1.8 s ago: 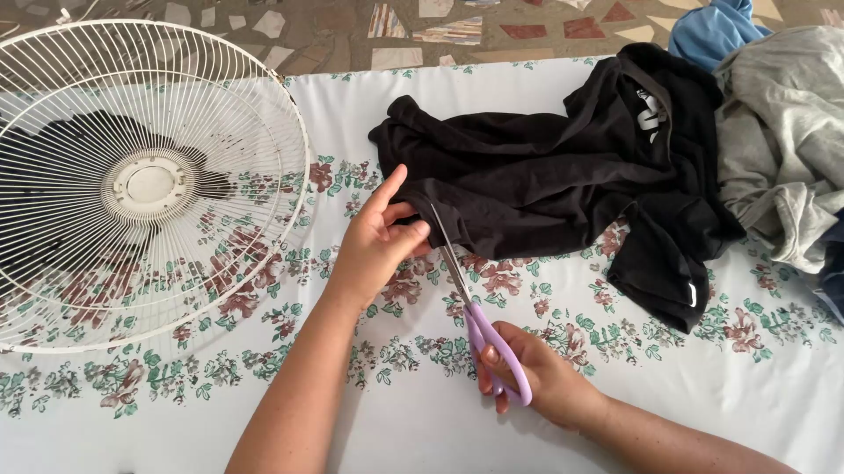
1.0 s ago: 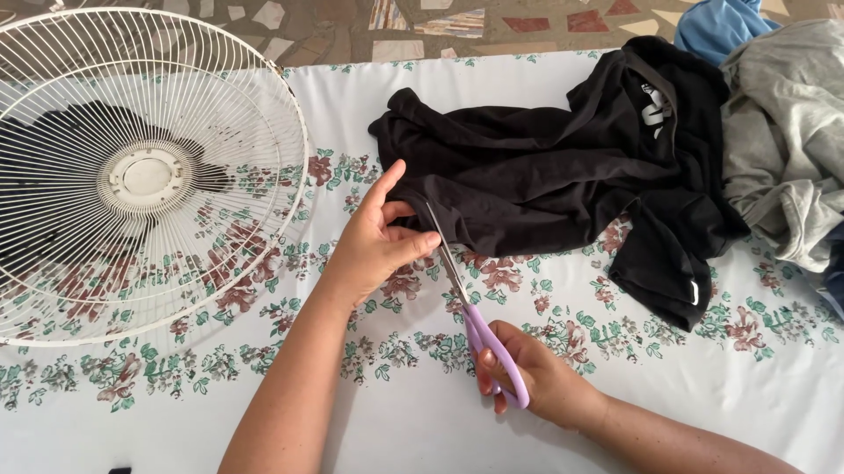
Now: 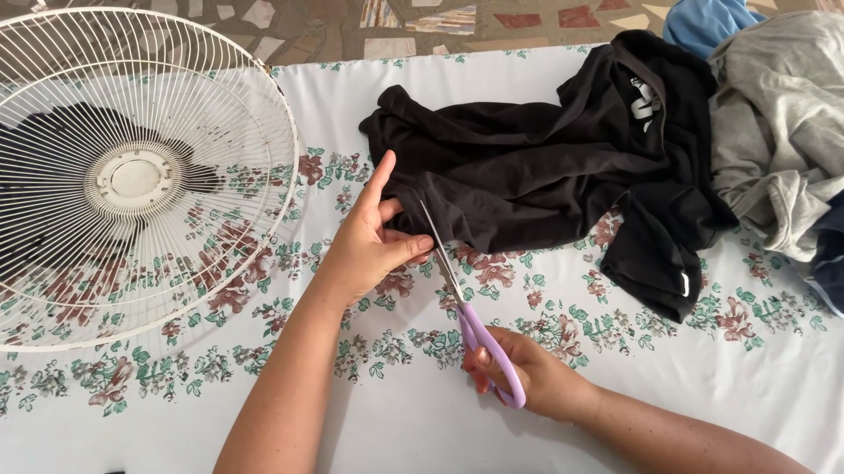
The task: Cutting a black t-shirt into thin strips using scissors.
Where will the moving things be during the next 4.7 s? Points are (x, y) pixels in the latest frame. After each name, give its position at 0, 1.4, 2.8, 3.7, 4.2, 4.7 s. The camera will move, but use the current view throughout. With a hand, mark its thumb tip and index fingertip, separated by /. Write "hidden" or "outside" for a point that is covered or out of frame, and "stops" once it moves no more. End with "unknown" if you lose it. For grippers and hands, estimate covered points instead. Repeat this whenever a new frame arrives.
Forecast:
purple-handled scissors: (466, 309) (477, 161) (515, 180) (497, 314) (485, 304) (489, 304)
black t-shirt: (571, 167) (567, 165) (564, 153) (568, 153) (558, 153) (560, 153)
left hand: (428, 241)/(387, 152) (462, 262)/(419, 164) (421, 238)/(432, 201) (428, 248)/(425, 185) (449, 263)/(447, 189) (447, 248)/(446, 224)
right hand: (473, 346)/(469, 369) (448, 224)/(458, 214) (523, 220)/(508, 241) (520, 347)/(514, 377) (493, 343)/(495, 366) (498, 342)/(499, 361)

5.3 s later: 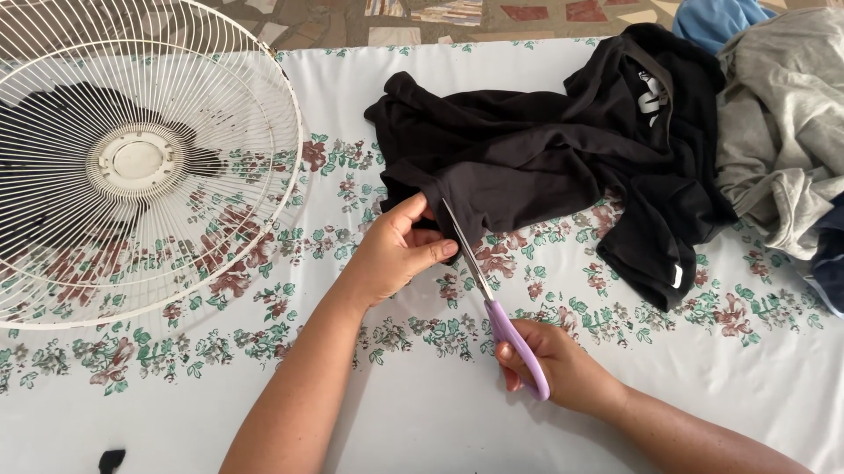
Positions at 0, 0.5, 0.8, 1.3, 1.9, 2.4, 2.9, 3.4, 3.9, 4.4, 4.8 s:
left hand: (456, 245)/(459, 205) (441, 226)/(444, 200) (449, 236)/(451, 204) (464, 252)/(460, 232) (448, 230)/(443, 185) (460, 240)/(455, 190) (463, 243)/(455, 220) (439, 212)/(444, 195) (464, 240)/(456, 220) (467, 243)/(447, 187) (452, 216)/(453, 188)
right hand: (494, 344)/(506, 367) (494, 348)/(506, 367) (496, 345)/(506, 364) (501, 332)/(507, 356) (499, 338)/(505, 360) (497, 334)/(506, 357) (500, 332)/(502, 357) (493, 337)/(505, 361) (502, 330)/(508, 356) stops

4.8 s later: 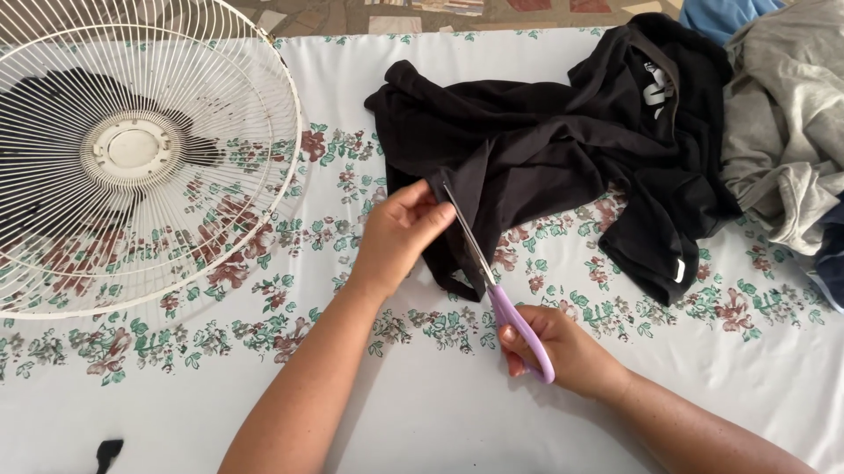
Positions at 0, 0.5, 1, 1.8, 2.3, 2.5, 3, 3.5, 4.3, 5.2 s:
left hand: (451, 208)/(452, 180) (468, 229)/(454, 170) (446, 211)/(438, 177) (470, 236)/(452, 179) (443, 210)/(403, 146) (457, 225)/(432, 156) (463, 229)/(434, 155) (440, 210)/(422, 153) (438, 204)/(423, 158) (444, 213)/(428, 160)

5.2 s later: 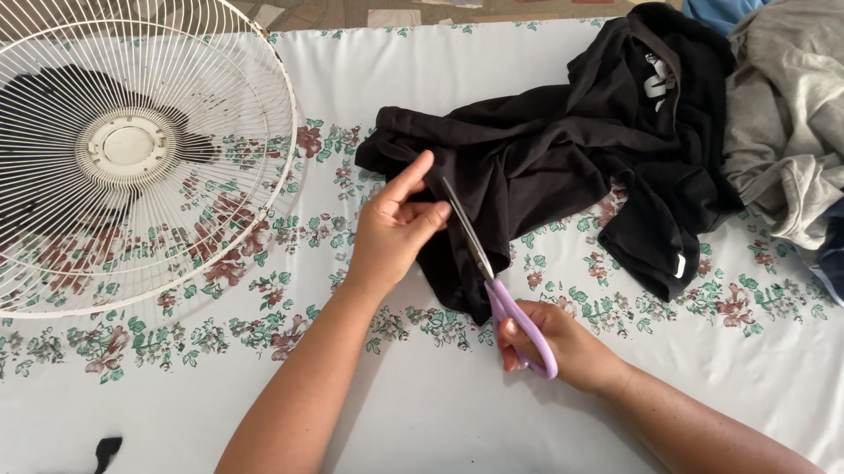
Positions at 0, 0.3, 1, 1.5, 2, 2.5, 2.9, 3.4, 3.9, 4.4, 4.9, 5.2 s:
purple-handled scissors: (493, 280) (500, 279) (478, 268) (484, 267) (478, 266) (476, 264) (478, 265) (474, 264) (478, 262) stops
left hand: (445, 209)/(429, 156) (460, 222)/(446, 160) (437, 205)/(412, 142) (443, 215)/(414, 134) (440, 205)/(407, 129) (443, 209)/(405, 131) (442, 208)/(402, 128) (425, 192)/(388, 123) (437, 204)/(400, 128) (444, 204)/(406, 128) (446, 207)/(403, 120) (451, 211)/(406, 124)
right hand: (500, 319)/(508, 349) (506, 315)/(511, 346) (486, 309)/(493, 328) (495, 303)/(493, 329) (483, 306)/(494, 330) (485, 304)/(490, 330) (486, 304)/(496, 331) (482, 305)/(488, 329) (483, 299)/(495, 326) (488, 299)/(488, 323) (491, 305)/(486, 323) (493, 309)/(486, 322)

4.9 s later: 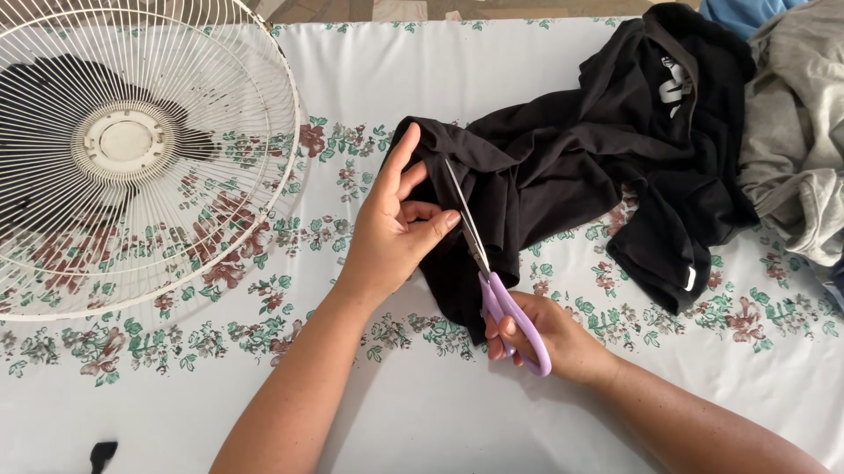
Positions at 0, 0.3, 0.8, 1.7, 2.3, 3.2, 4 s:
purple-handled scissors: (491, 275) (490, 274) (570, 286) (559, 12) (545, 127) (622, 119) (510, 300)
black t-shirt: (591, 151) (591, 151) (597, 155) (581, 155) (583, 153) (565, 162) (575, 167)
left hand: (455, 217)/(412, 127) (460, 221)/(415, 130) (428, 221)/(395, 139) (398, 228)/(377, 134) (395, 230)/(393, 143) (412, 214)/(386, 134) (416, 227)/(392, 130)
right hand: (499, 320)/(492, 335) (502, 324)/(493, 335) (600, 331)/(586, 325) (510, 79)/(524, 48) (530, 179)/(542, 167) (585, 177)/(607, 156) (518, 345)/(515, 340)

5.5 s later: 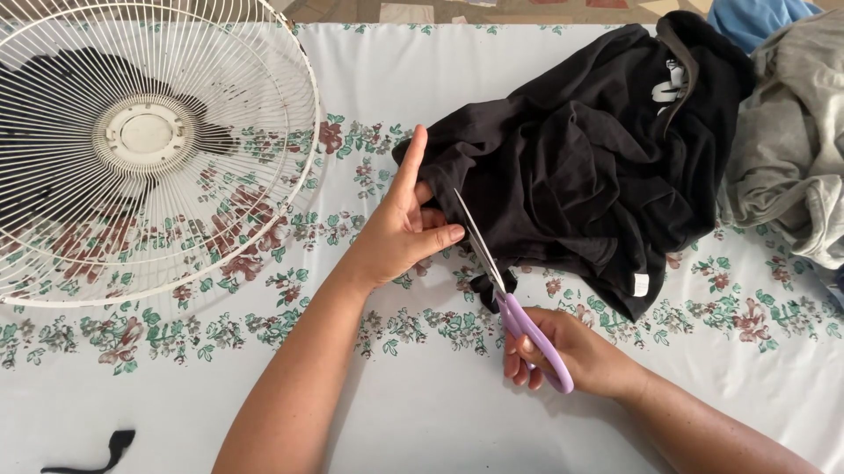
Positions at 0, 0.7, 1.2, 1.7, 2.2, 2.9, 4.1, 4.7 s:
left hand: (460, 231)/(420, 126) (461, 230)/(424, 129) (456, 226)/(420, 125) (469, 231)/(428, 127) (455, 213)/(416, 118) (465, 229)/(426, 125) (467, 230)/(407, 106) (468, 245)/(403, 120)

